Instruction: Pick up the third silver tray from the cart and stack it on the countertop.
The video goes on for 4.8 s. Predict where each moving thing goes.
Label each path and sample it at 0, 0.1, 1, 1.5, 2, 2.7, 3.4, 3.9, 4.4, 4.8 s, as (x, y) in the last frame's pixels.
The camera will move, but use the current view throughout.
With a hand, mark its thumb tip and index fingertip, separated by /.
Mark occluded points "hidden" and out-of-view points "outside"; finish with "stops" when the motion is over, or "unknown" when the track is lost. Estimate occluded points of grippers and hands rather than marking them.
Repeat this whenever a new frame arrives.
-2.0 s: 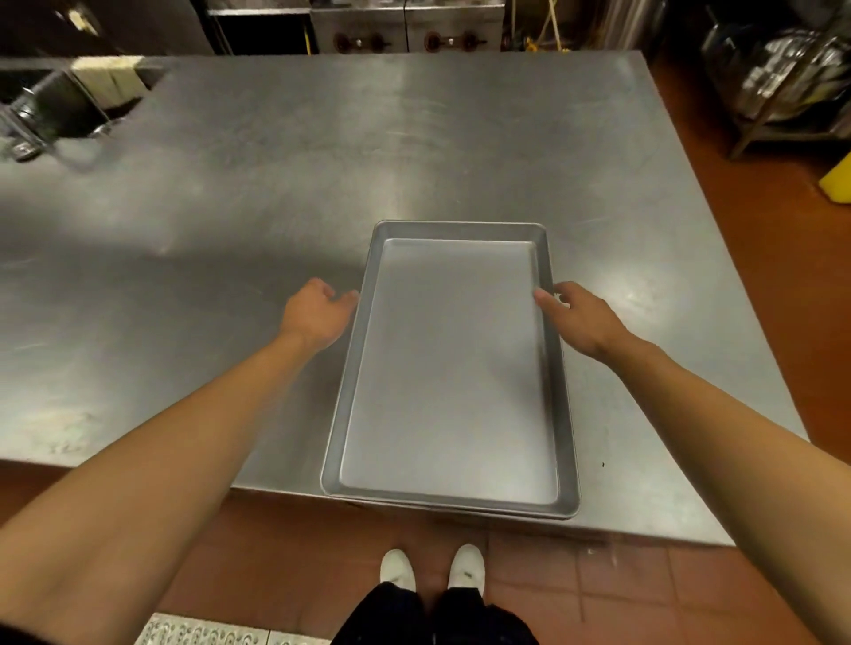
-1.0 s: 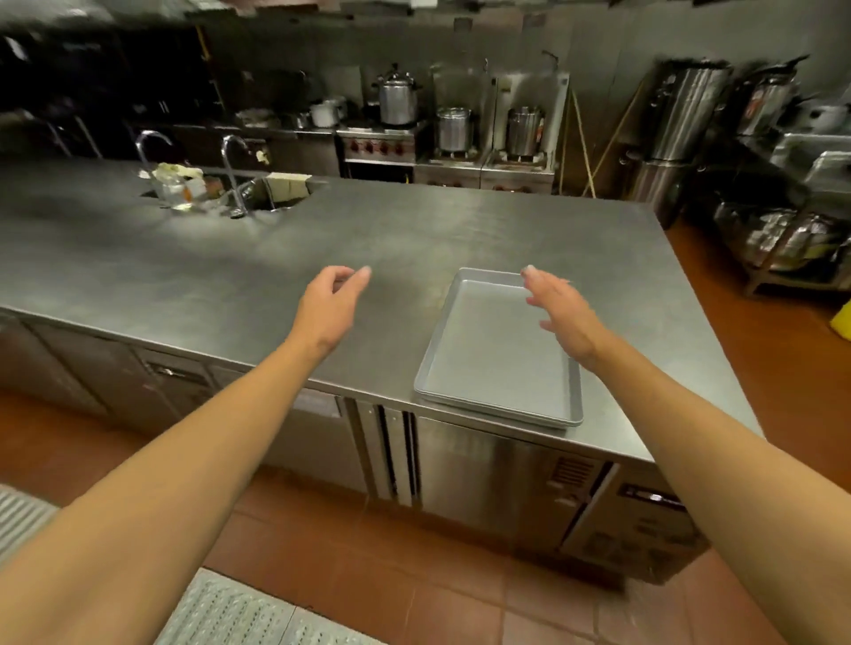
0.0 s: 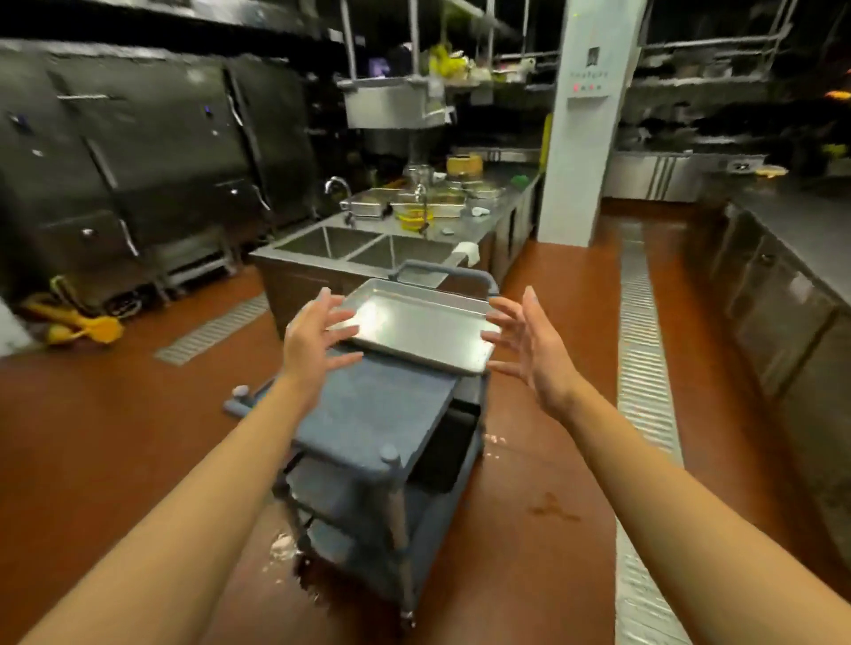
silver baking tray with water droplets: (423, 326) (423, 326) (423, 326) (423, 326) (423, 326) (423, 326) (423, 326) (423, 326) (408, 298) (413, 309)
left hand: (325, 295)/(346, 305) (216, 301)/(246, 309) outside (39, 289)/(59, 297) (226, 209)/(239, 218) (367, 213)/(375, 227) (439, 244)/(440, 258) (445, 246)/(448, 259) (450, 274)/(454, 283) (452, 281)/(454, 293)
right hand: (521, 284)/(482, 301) (390, 286)/(371, 304) (95, 337)/(89, 360) (127, 279)/(123, 296) (253, 219)/(257, 229) (364, 249)/(371, 259) (407, 270)/(417, 282) (409, 268)/(420, 281) (407, 308)/(407, 315) (403, 332)/(401, 332)

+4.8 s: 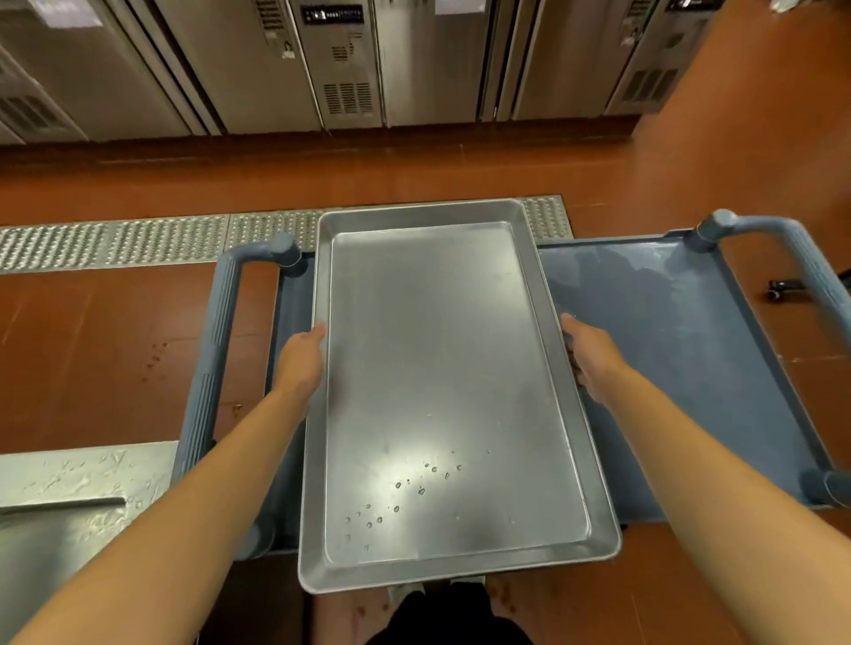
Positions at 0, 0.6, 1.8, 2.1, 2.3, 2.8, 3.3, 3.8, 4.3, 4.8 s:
silver baking tray with water droplets: (439, 379) (441, 380) (577, 436) (688, 601) outside outside outside outside outside outside
left hand: (321, 321)/(320, 335) (319, 321)/(345, 339) (296, 425)/(363, 385) (345, 518)/(414, 455) (488, 587)/(557, 518) outside outside outside outside outside
right hand: (558, 321)/(544, 339) (569, 310)/(544, 339) outside outside outside unknown

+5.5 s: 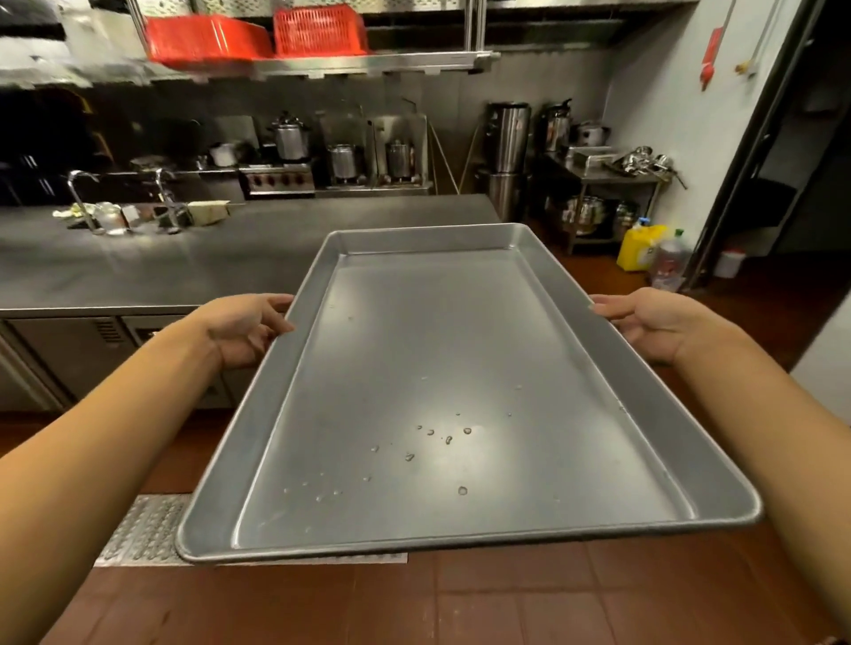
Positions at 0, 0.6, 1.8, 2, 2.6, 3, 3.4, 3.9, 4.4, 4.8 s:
silver baking tray with water droplets: (441, 362) (419, 249) (394, 205) (394, 209) (390, 223) (391, 231) stops
left hand: (287, 341)/(314, 312) (325, 279)/(341, 265) (346, 236)/(351, 231) (348, 240)/(352, 235) (351, 255)/(358, 253) (355, 263)/(356, 266) (353, 264)/(353, 263) (350, 262)/(352, 264) (361, 255)/(352, 254) (360, 124)/(359, 125)
right hand: (586, 321)/(573, 305) (504, 263)/(493, 261) (447, 229)/(441, 230) (446, 237)/(439, 238) (443, 251)/(441, 249) (443, 256)/(441, 256) (443, 255)/(444, 258) (441, 257)/(441, 260) (430, 246)/(441, 245) (411, 129)/(412, 129)

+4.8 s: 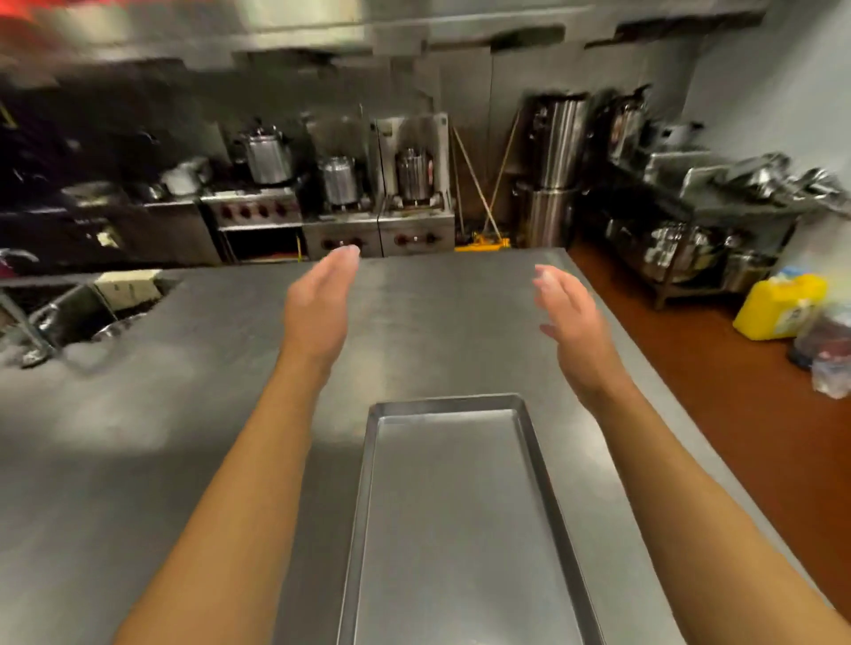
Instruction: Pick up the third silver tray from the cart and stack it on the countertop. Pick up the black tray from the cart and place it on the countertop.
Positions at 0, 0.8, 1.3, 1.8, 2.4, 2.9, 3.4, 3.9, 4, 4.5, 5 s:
left hand: (354, 259)/(352, 253) outside unknown
right hand: (541, 276)/(531, 264) (455, 269)/(373, 215) unknown

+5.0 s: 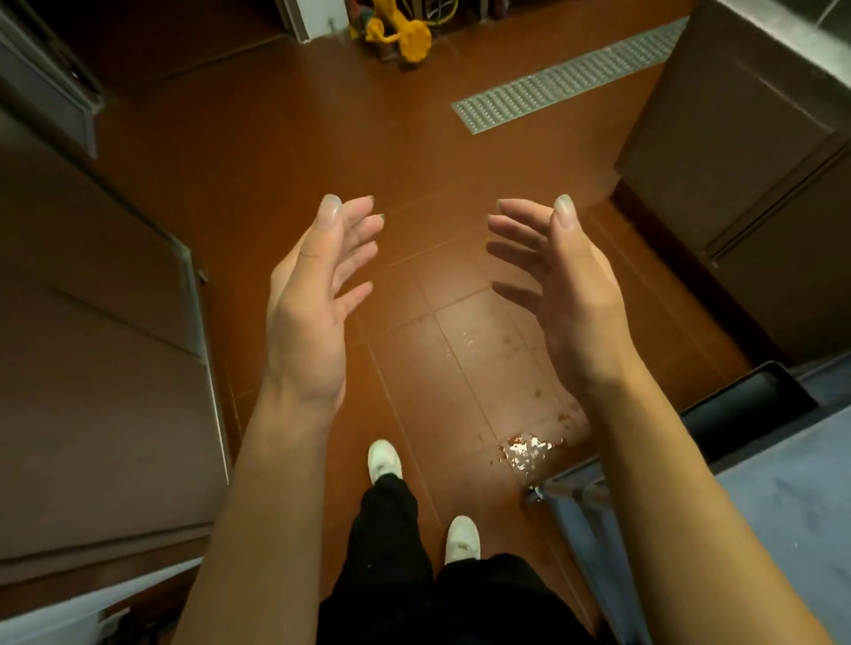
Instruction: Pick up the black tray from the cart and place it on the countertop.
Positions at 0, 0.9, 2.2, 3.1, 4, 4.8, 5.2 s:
black baking tray: (745, 412) (745, 412) (745, 412) (745, 412) (745, 412) (779, 446) (777, 444)
left hand: (326, 215)/(370, 197) outside outside outside outside outside outside
right hand: (561, 204)/(501, 203) outside outside (792, 422)/(799, 431) (713, 546)/(718, 558) (729, 563)/(723, 561) (734, 563)/(724, 558)

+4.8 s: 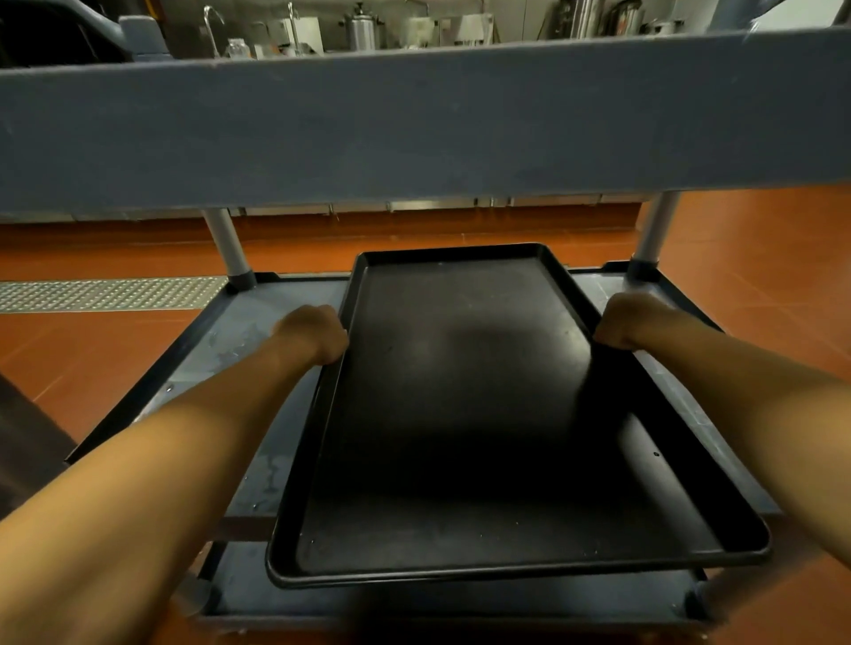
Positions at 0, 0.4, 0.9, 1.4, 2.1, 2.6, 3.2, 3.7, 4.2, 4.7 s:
black baking tray: (476, 379) (476, 386) (477, 399) (548, 516) hidden hidden hidden hidden hidden hidden
left hand: (343, 327)/(331, 336) (341, 328)/(333, 342) (327, 319)/(333, 335) (260, 316)/(291, 331) unknown
right hand: (607, 333)/(614, 336) (601, 330)/(615, 336) (622, 328)/(628, 333) (667, 320)/(659, 339) unknown

